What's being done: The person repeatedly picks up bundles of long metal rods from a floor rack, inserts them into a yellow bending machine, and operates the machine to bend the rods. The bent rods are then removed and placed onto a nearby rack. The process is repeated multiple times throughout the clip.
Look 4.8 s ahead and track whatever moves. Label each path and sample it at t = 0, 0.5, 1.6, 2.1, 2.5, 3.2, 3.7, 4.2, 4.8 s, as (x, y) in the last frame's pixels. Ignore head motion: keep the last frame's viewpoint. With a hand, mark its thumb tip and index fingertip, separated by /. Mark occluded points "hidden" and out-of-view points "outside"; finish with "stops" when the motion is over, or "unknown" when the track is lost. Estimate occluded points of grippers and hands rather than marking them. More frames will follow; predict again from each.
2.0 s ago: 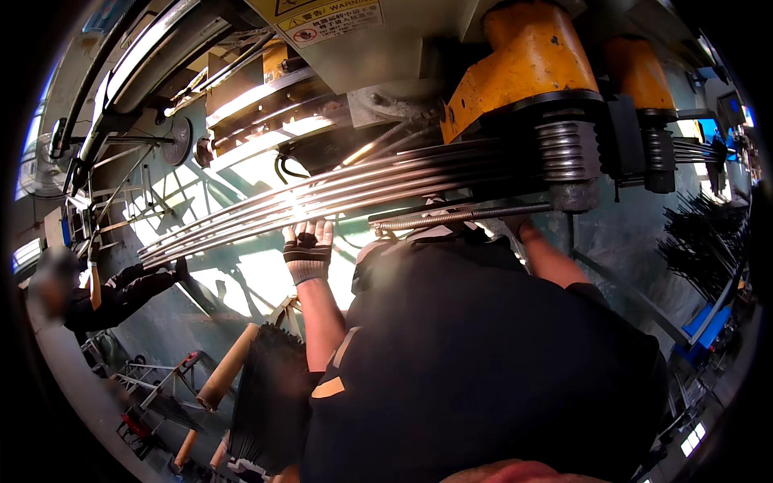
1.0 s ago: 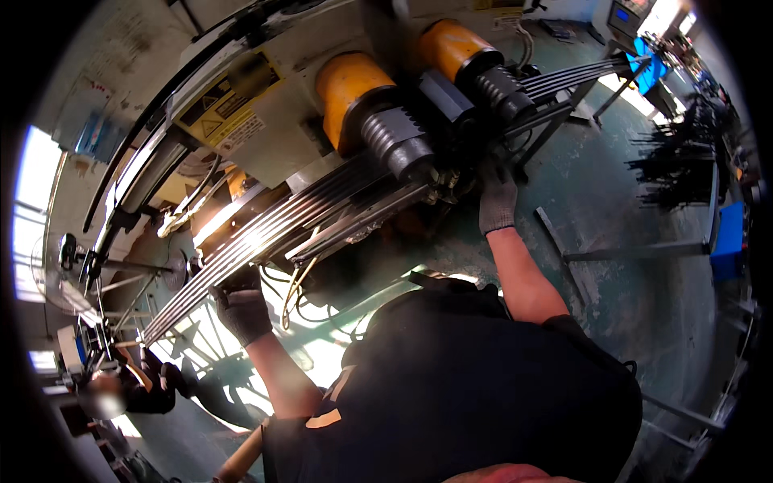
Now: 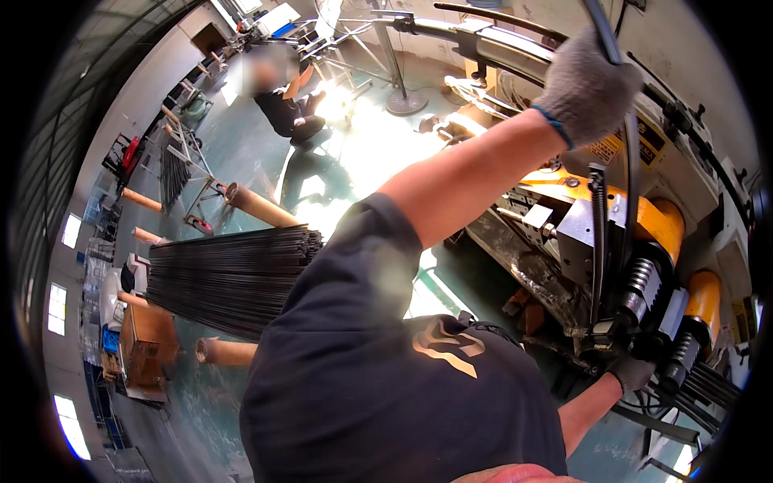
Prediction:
bundle of long dark metal rods: (632, 187) (665, 252) (660, 247) (654, 240) (663, 224) (659, 191) (650, 183) (590, 263) (364, 433)
left hand: (630, 73)/(615, 59) (733, 197)/(724, 172) (736, 204)/(731, 188) (741, 195)/(735, 182) (736, 199)/(724, 178) (732, 192)/(709, 163) (728, 195)/(705, 162) (682, 258)/(680, 247) outside
right hand: (644, 336)/(651, 333) (646, 334)/(651, 332) (661, 331)/(653, 330) (657, 329)/(652, 326) (643, 332)/(645, 328) (642, 332)/(641, 322) (634, 326)/(639, 319) (632, 354)/(641, 347) (455, 293)/(454, 284)

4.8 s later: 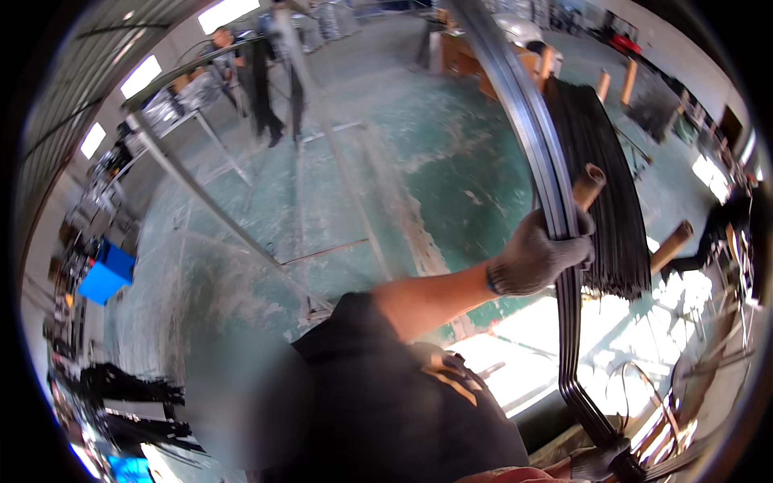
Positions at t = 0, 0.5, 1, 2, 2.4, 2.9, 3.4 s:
bundle of long dark metal rods: (569, 356) (467, 263) (242, 114) hidden hidden hidden hidden
left hand: (589, 247)/(590, 230) (333, 169)/(332, 157) (219, 145)/(223, 137) (490, 191)/(490, 194) (522, 220)/(521, 222) (551, 212)/(550, 215) (540, 215)/(539, 218)
right hand: (629, 436)/(628, 434) (634, 228)/(642, 231) (279, 79)/(276, 74) (572, 247)/(579, 248) stops

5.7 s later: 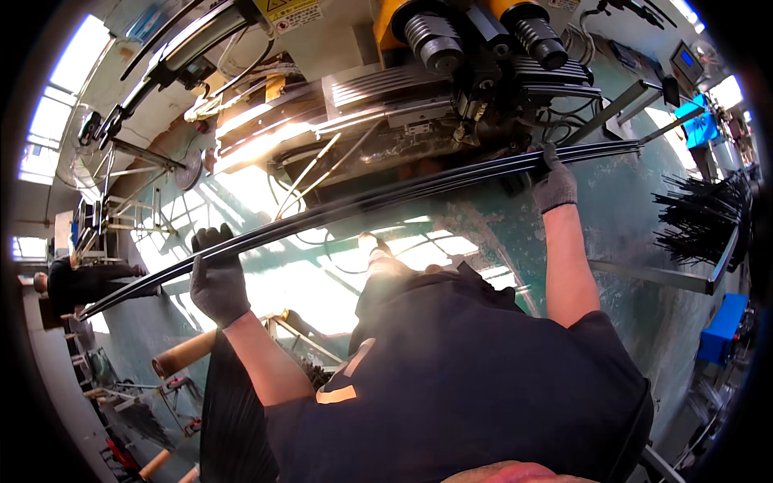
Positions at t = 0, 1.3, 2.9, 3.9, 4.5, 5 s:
bundle of long dark metal rods: (380, 197) (386, 97) (365, 92) (282, 122) (232, 135) (321, 113)
left hand: (197, 256)/(197, 232) (263, 132)/(269, 129) (261, 122)/(270, 116) (222, 138)/(230, 130) (148, 200)/(153, 188) (146, 220)/(158, 207)
right hand: (548, 144)/(545, 143) (512, 64)/(499, 65) (521, 138)/(518, 147) (461, 159)/(457, 168) (452, 210)/(446, 221) (435, 198)/(433, 206)

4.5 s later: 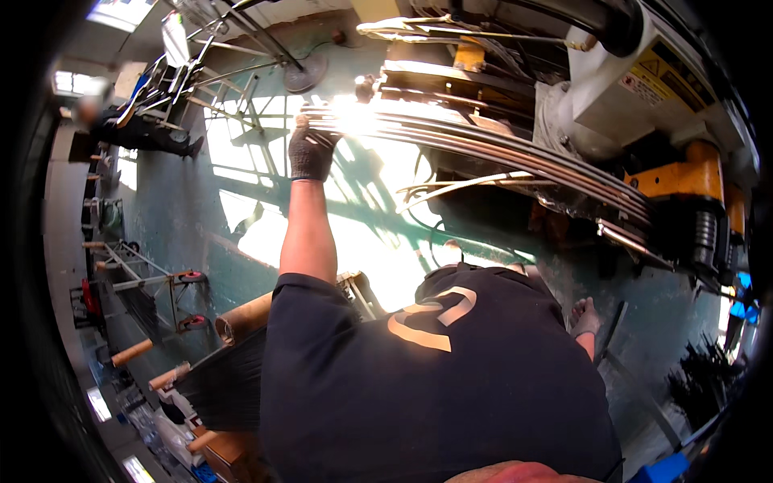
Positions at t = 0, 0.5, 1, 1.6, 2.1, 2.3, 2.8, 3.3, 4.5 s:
bundle of long dark metal rods: (531, 157) (595, 188) (629, 206) (667, 211) (667, 211) (667, 211) (667, 211) (724, 189) (720, 168)
left hand: (296, 117)/(309, 102) (278, 139)/(299, 127) (359, 146)/(372, 143) (510, 198)/(516, 194) (554, 240)/(551, 241) (572, 268)/(573, 268) (573, 217)/(575, 230) unknown
right hand: (589, 297)/(582, 305) (577, 273)/(573, 280) (598, 279)/(599, 275) (578, 302)/(575, 302) (604, 300)/(598, 308) (608, 311)/(603, 316) (644, 298)/(639, 295) (713, 251)/(709, 240) (704, 222)/(701, 220)

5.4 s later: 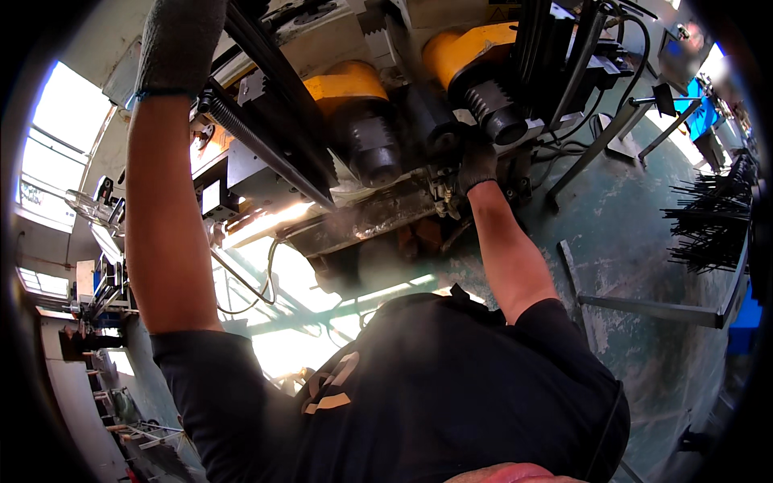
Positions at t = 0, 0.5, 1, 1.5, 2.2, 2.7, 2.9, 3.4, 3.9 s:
bundle of long dark metal rods: (302, 109) (317, 117) (326, 123) (366, 189) (369, 416) outside outside outside outside
left hand: outside outside outside (200, 32)/(199, 10) outside outside outside unknown
right hand: (463, 132)/(459, 125) (473, 133)/(467, 126) (472, 136)/(470, 127) (484, 170)/(482, 154) (367, 273)/(364, 265) (290, 410)/(285, 409) (296, 465)/(291, 457) outside unknown

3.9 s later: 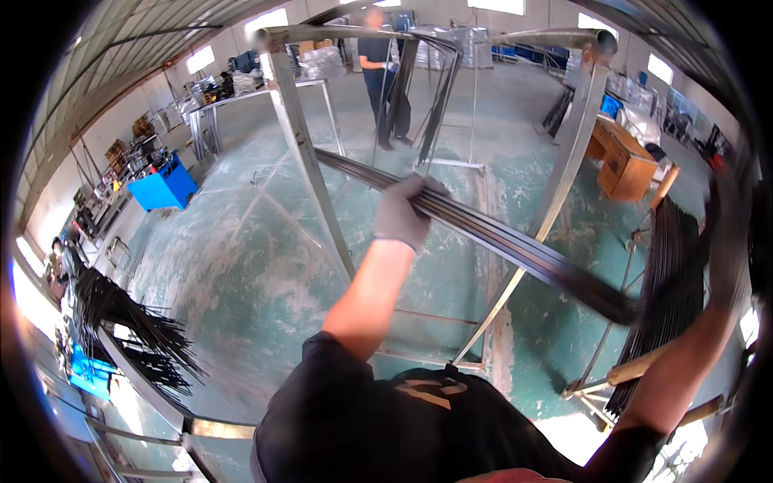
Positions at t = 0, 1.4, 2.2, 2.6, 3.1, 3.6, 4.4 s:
bundle of long dark metal rods: hidden hidden hidden (668, 328) (675, 350) (636, 419) outside
left hand: (419, 179)/(425, 179) (543, 358)/(539, 364) (643, 368)/(641, 369) (644, 382)/(642, 382) (656, 393)/(653, 396) (652, 401)/(651, 403) unknown
right hand: (702, 198)/(704, 183) (633, 393)/(648, 402) (638, 398)/(637, 406) (643, 399)/(642, 407) (651, 418)/(643, 434) outside outside

